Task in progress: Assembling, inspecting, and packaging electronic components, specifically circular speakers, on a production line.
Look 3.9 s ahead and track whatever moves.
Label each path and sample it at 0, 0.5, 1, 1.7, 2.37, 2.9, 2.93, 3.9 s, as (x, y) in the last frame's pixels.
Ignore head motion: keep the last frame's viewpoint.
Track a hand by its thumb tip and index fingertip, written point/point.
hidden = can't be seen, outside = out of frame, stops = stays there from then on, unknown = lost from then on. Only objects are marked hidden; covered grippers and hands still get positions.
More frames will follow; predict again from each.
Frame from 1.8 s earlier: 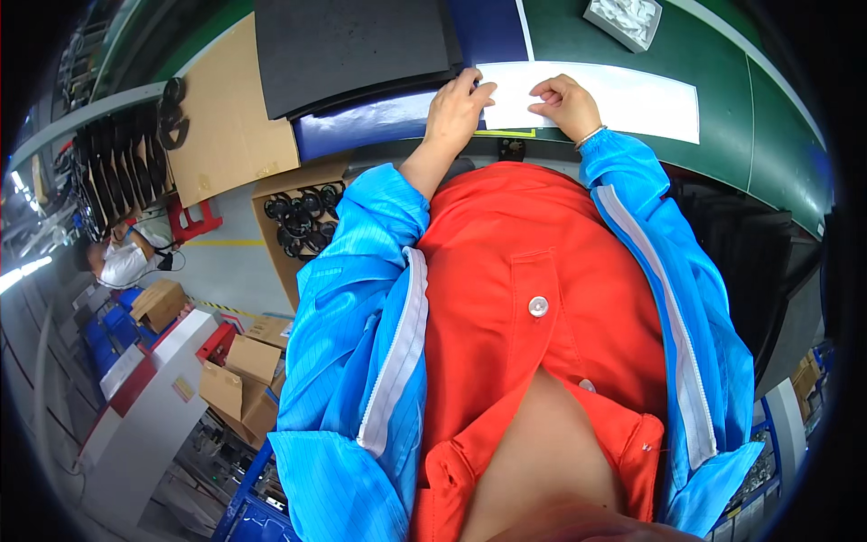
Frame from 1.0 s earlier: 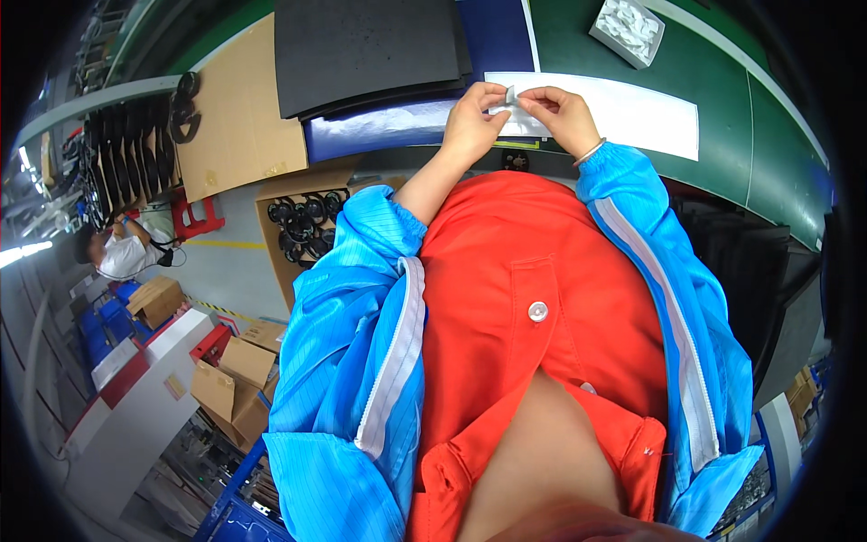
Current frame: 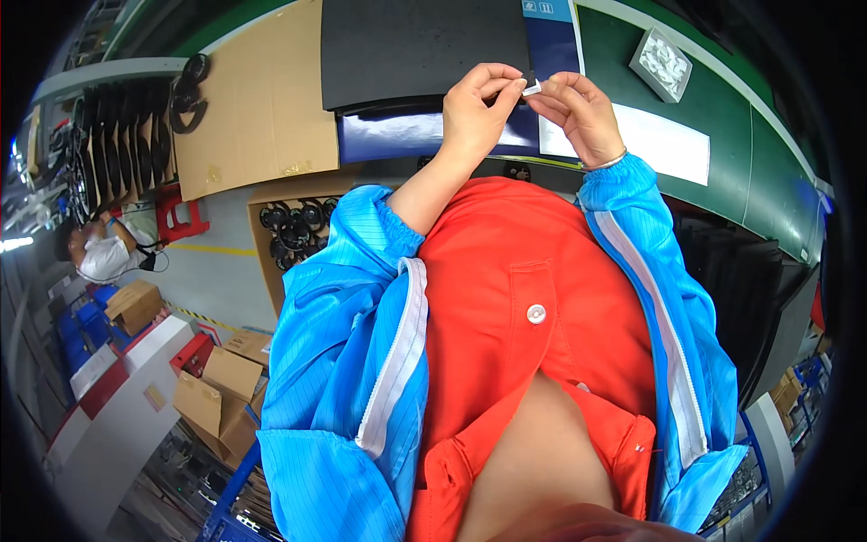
black headphone assembly: (188, 95) (188, 95) (189, 96) (398, 18) (432, 37) (401, 33) (403, 33) (434, 50)
small black adhesive pad: (528, 80) (243, 61) (311, 33) (497, 10) outside outside outside (438, 11)
small white backing paper: (532, 89) (674, 63) (691, 92) hidden hidden hidden hidden hidden
left hand: (521, 86)/(515, 78) (242, 70)/(241, 68) (194, 135)/(176, 110) (450, 74)/(476, 12) (415, 21)/outside outside outside (429, 33)/(427, 7)
right hand: (549, 86)/(546, 83) (675, 66)/(679, 61) (692, 91)/(695, 90) (501, 21)/(496, 19) outside (444, 19)/(433, 18) (446, 21)/(437, 22) (456, 27)/(455, 17)

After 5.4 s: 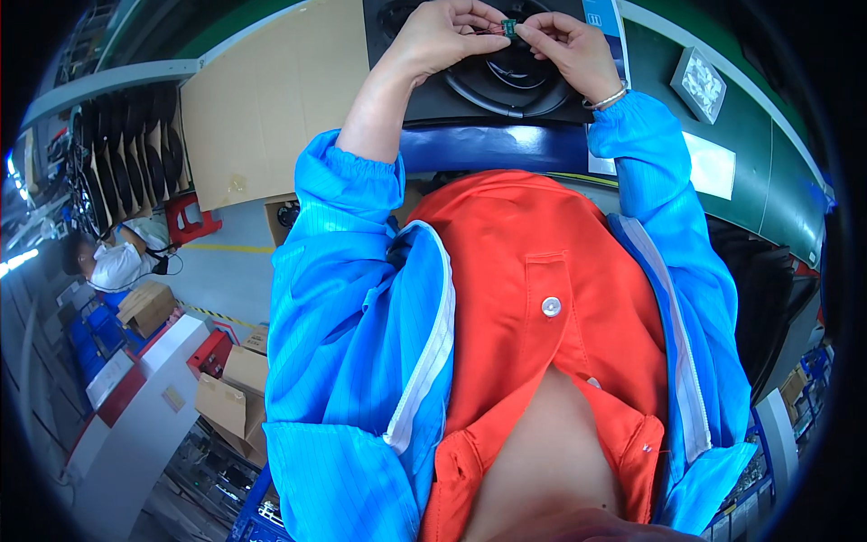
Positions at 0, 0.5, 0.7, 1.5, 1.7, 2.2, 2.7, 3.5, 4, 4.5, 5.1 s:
black headphone assembly: (501, 65) (505, 69) (508, 67) (488, 54) (490, 50) (530, 20) outside outside (714, 7) stops
black foam mat: (481, 57) (481, 57) (481, 57) (481, 57) (470, 44) (520, 13) outside (704, 10) stops
flat brown cardboard sheet: (275, 108) (275, 108) (275, 108) (275, 108) (275, 108) (275, 108) (275, 108) (275, 108) (275, 113) (274, 110) (253, 133)
left hand: (504, 42)/(504, 25) (500, 46)/(512, 20) (498, 40)/(504, 35) (412, 87)/(380, 62) (404, 104)/(371, 83) (416, 80)/(382, 58) (485, 97)/(472, 77) (319, 178)/(303, 190) (316, 160)/(317, 165) (295, 155)/(299, 159) (240, 179)/(247, 175)
right hand: (525, 33)/(524, 26) (536, 57)/(539, 50) (530, 64)/(528, 55) (532, 67)/(529, 54) (584, 72)/(591, 51) (629, 74)/(623, 63) (725, 47)/(720, 43) (687, 19)/(673, 8) (503, 94)/(490, 85) (379, 129)/(385, 101) (310, 103)/(317, 95)

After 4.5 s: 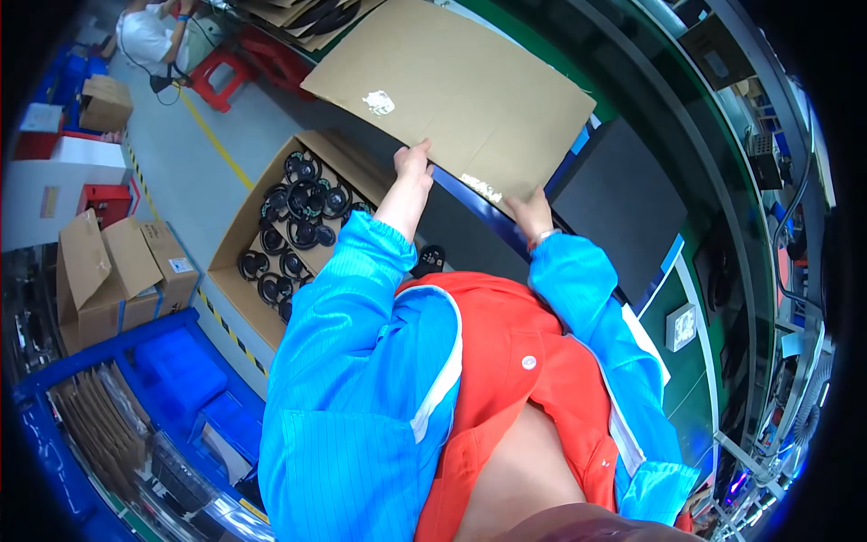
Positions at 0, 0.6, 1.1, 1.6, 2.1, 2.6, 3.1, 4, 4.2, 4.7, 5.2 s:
flat brown cardboard sheet: (454, 98) (450, 96) (491, 70) (627, 200) hidden hidden hidden hidden hidden hidden hidden
left hand: (427, 140)/(417, 144) (404, 108)/(402, 110) (366, 88)/(391, 87) (346, 225)/(340, 213) (403, 250)/(401, 237) (447, 215)/(448, 204) (413, 147)/(414, 139) (322, 94)/(321, 89) (280, 86)/(280, 83) (254, 112)/(255, 110) (263, 36)/(267, 51)
right hand: (510, 197)/(525, 185) (526, 143)/(522, 140) (613, 108)/(597, 102) (741, 365)/(747, 325) unknown

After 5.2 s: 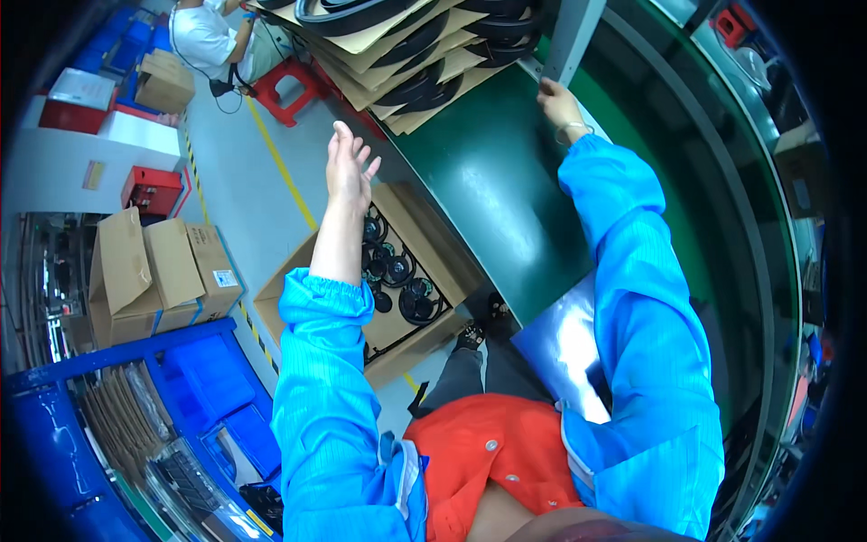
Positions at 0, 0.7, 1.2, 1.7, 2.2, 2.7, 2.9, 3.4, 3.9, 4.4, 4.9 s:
stack of cardboard layers with headphones: (413, 54) (435, 66) (427, 41) (415, 69) (412, 78) (444, 81) (460, 92) (510, 173) (457, 183) (501, 128) (501, 128)
black headphone assembly: hidden hidden hidden hidden (295, 56) (359, 98) (394, 128) (531, 231) (505, 216) (553, 183) (547, 202)
left hand: (338, 122)/(343, 128) (368, 100)/(380, 98) (352, 84)/(373, 77) (326, 104)/(341, 99) (306, 120)/(328, 113) (332, 177)/(348, 163) unknown
right hand: (539, 92)/(540, 81) (528, 38)/(535, 30) (526, 37)/(534, 30) (511, 57)/(520, 58) (512, 86)/(525, 86) (557, 141)/(558, 138) (575, 147)/(578, 143) (666, 210)/(669, 205) (662, 213)/(664, 207) (675, 432)/(686, 425) (652, 459)/(658, 455)

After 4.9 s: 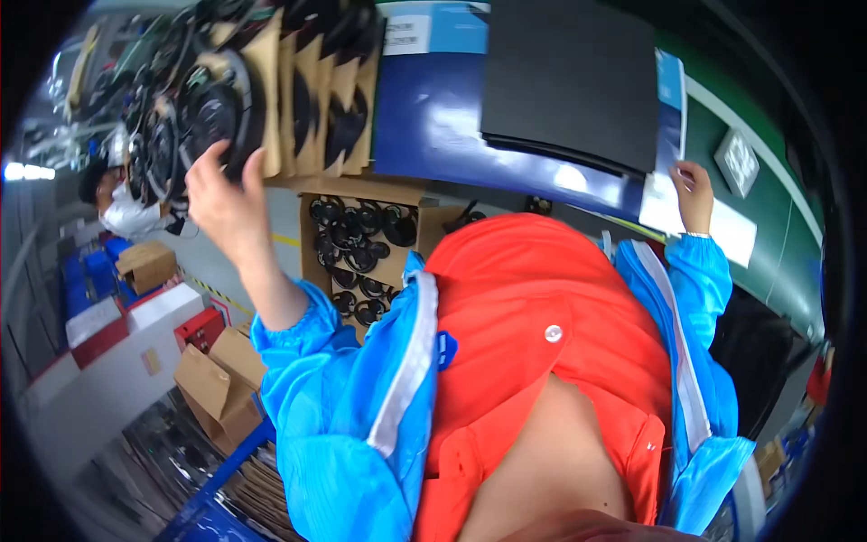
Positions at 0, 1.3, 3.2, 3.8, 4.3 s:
black headphone assembly: (217, 115) (565, 58) stops
small black adhesive pad: hidden hidden (674, 173) (690, 169) (699, 169)
left hand: (259, 151)/(227, 144) (607, 144)/(619, 129) (666, 175)/(668, 174) (673, 163)/(685, 164) (680, 168)/(695, 168)
right hand: (672, 174)/(677, 166) (671, 172)/(684, 153) (664, 208)/(673, 199) (689, 176)/(688, 172) (701, 175)/(698, 171)

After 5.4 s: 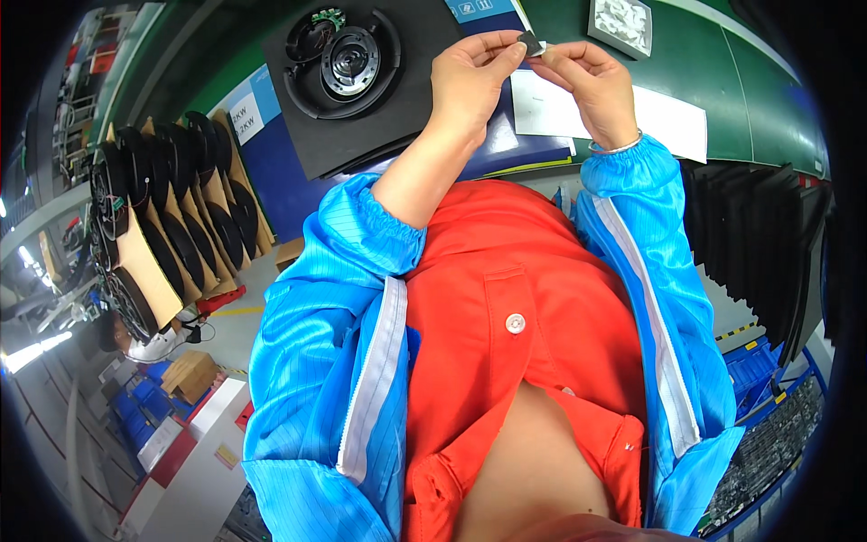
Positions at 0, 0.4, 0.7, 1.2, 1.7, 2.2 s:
small black adhesive pad: (530, 43) (464, 9) (302, 26) outside hidden hidden
small white backing paper: (540, 50) (548, 44) (634, 22) (635, 23) hidden hidden
left hand: (526, 50)/(522, 41) (453, 18)/(452, 9) (338, 58)/(307, 34) (338, 41)/outside (199, 14)/(158, 13) (352, 53)/outside
right hand: (550, 58)/(545, 48) (573, 43)/(570, 33) (643, 29)/(631, 14) (639, 25)/(635, 16) (379, 49)/(363, 27) (386, 54)/(389, 46)

